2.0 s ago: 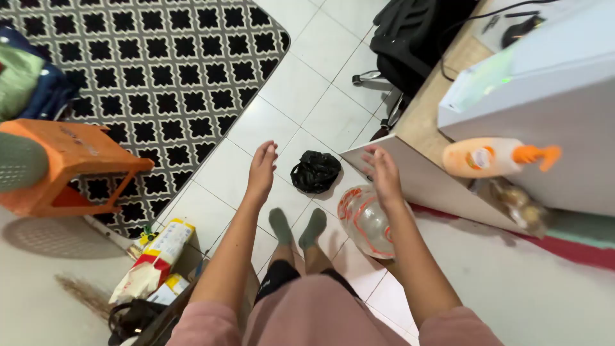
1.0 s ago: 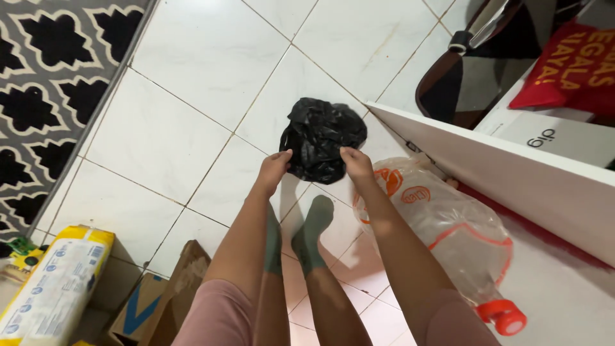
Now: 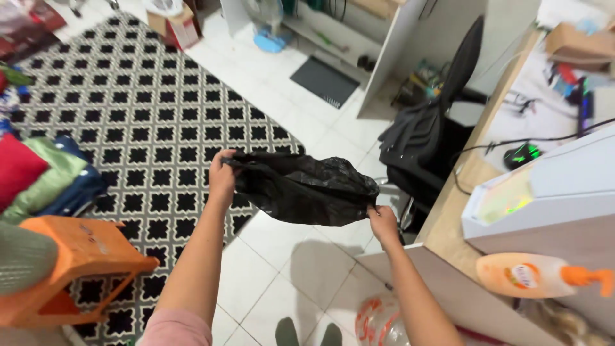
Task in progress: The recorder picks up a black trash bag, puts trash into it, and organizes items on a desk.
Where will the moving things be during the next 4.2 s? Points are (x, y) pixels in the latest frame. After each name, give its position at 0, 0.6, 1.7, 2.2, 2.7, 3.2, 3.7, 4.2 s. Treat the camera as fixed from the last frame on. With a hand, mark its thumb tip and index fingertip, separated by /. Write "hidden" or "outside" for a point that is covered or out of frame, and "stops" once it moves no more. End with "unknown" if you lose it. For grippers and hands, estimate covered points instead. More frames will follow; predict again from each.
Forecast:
black plastic trash bag: (304, 189) (296, 190) (336, 240) (404, 76) (328, 222) (335, 203) (324, 197) (324, 203)
left hand: (229, 152)/(236, 152) (210, 132)/(217, 133) (246, 210)/(243, 209) (218, 81)/(192, 18) (243, 218)/(250, 192) (241, 185)/(238, 155) (239, 184)/(225, 152) (226, 207)/(229, 156)
right hand: (369, 205)/(371, 211) (376, 200)/(362, 187) (396, 239)/(380, 201) (540, 75)/(587, 78) (427, 236)/(402, 211) (404, 218)/(432, 172) (393, 203)/(416, 166) (410, 205)/(423, 150)

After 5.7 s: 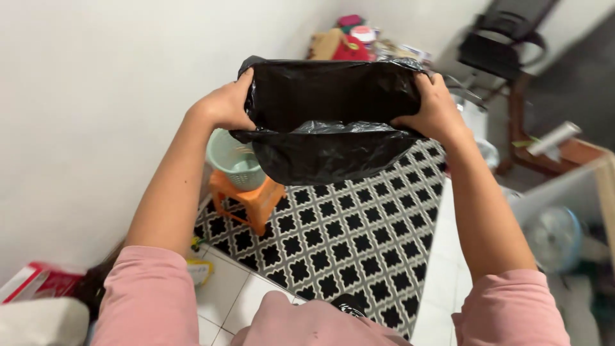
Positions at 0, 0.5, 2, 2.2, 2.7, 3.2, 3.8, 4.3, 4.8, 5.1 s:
black plastic trash bag: (332, 119) (281, 75) (229, 75) (228, 77) (236, 78) (234, 91) (223, 79) (228, 106) (237, 113) (236, 121)
left hand: (251, 129)/(248, 66) (218, 111)/(187, 57) (236, 124)/(185, 116) (243, 125)/(194, 122) (251, 113)/(207, 118) (255, 116)/(213, 124) (252, 116)/(208, 127) (251, 116)/(207, 128) (263, 107)/(220, 116) (261, 119)/(221, 123)
right hand: (395, 124)/(414, 74) (332, 66)/(329, 20) (246, 47)/(221, 29) (235, 47)/(209, 30) (235, 51)/(233, 52) (228, 74)/(225, 79) (201, 42)/(188, 38) (238, 120)/(206, 128) (250, 139)/(232, 150) (247, 152)/(238, 161)

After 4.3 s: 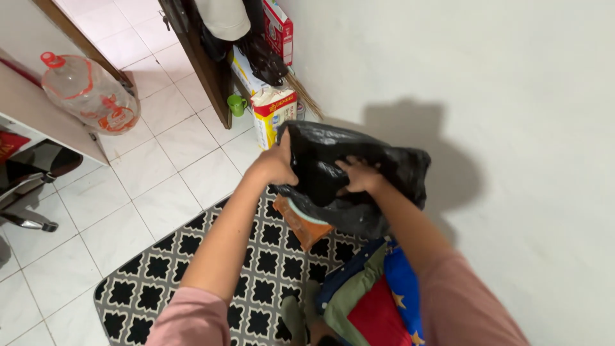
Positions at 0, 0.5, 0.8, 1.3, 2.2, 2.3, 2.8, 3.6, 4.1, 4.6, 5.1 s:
black plastic trash bag: (341, 178) (334, 189) (332, 191) (315, 192) (303, 190) (303, 184) (292, 177) (318, 177) (319, 180) (309, 181) (310, 178)
left hand: (294, 183)/(282, 125) (293, 195)/(283, 134) (289, 195)/(288, 143) (303, 174)/(307, 167) (290, 204)/(298, 183) (294, 204)/(299, 185) (296, 202)/(292, 190) (315, 196)/(312, 185) (313, 178)/(297, 146) (286, 140)/(278, 153) (295, 162)/(287, 146)
right hand: (339, 197)/(337, 161) (320, 211)/(315, 190) (311, 207)/(308, 197) (336, 202)/(327, 191) (356, 181)/(353, 175) (353, 177)/(346, 180) (334, 177)/(337, 162) (338, 179)/(344, 166) (338, 187)/(349, 152) (336, 172)/(341, 162) (334, 188)/(336, 162)

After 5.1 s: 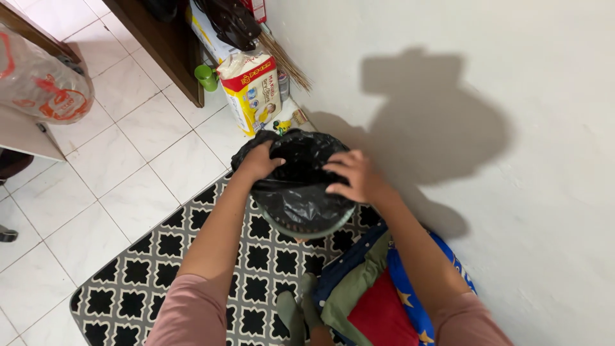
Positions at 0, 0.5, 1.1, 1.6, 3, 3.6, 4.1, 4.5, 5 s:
black plastic trash bag: (302, 180) (303, 171) (298, 164) (296, 164) (273, 155) (34, 135) outside outside outside
green perforated wastebasket: (302, 198) (302, 198) (302, 198) (302, 198) (260, 197) outside hidden outside outside
left hand: (284, 160)/(274, 142) (282, 173)/(278, 164) (266, 208)/(264, 197) (275, 215)/(268, 200) (212, 156)/(203, 155) outside outside outside outside
right hand: (329, 191)/(329, 160) (324, 230)/(317, 195) (330, 215)/(329, 206) (330, 213)/(330, 209) (325, 136)/(329, 135) (118, 67)/(133, 67) outside outside outside

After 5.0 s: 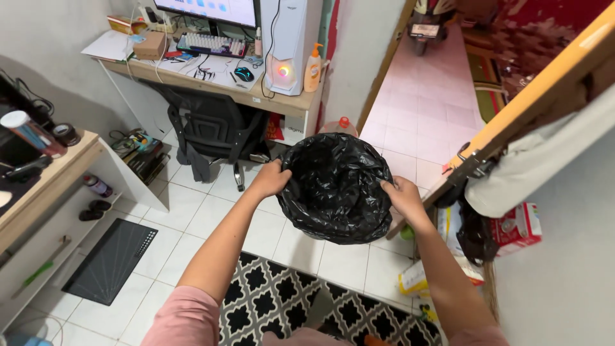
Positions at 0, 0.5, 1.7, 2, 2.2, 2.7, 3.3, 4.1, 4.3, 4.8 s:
black plastic trash bag: (334, 187) (325, 151) (334, 183) (334, 190) (335, 193) (332, 199) (304, 232) stops
green perforated wastebasket: (334, 190) (324, 162) (334, 186) (334, 192) (334, 195) (332, 200) (305, 233) stops
left hand: (288, 170)/(283, 167) (285, 158)/(278, 159) (308, 201)/(307, 190) (311, 204)/(309, 194) (313, 205)/(312, 195) (311, 212)/(310, 201) (309, 210)/(303, 204) (292, 195)/(287, 197) (287, 174)/(282, 174) (251, 156)/(247, 154)
right hand: (383, 182)/(382, 181) (362, 165)/(362, 166) (353, 209)/(360, 195) (352, 215)/(359, 203) (352, 217)/(359, 206) (348, 222)/(356, 210) (343, 214)/(351, 204) (346, 200)/(343, 200) (347, 173)/(341, 174) (317, 145)/(309, 145)

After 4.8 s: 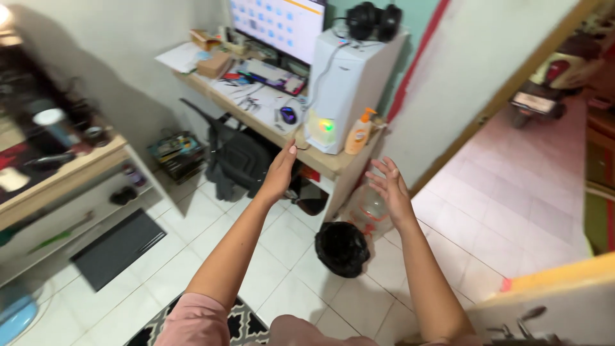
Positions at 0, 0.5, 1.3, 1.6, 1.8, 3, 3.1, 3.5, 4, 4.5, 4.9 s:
left hand: (293, 148)/(294, 140) (150, 175)/(156, 163) (35, 279)/(33, 269) outside outside outside outside outside outside outside outside
right hand: (396, 168)/(385, 157) (268, 150)/(258, 141) (145, 172)/(129, 182) (96, 193)/(81, 207) (59, 212)/(46, 228) outside outside outside outside outside outside

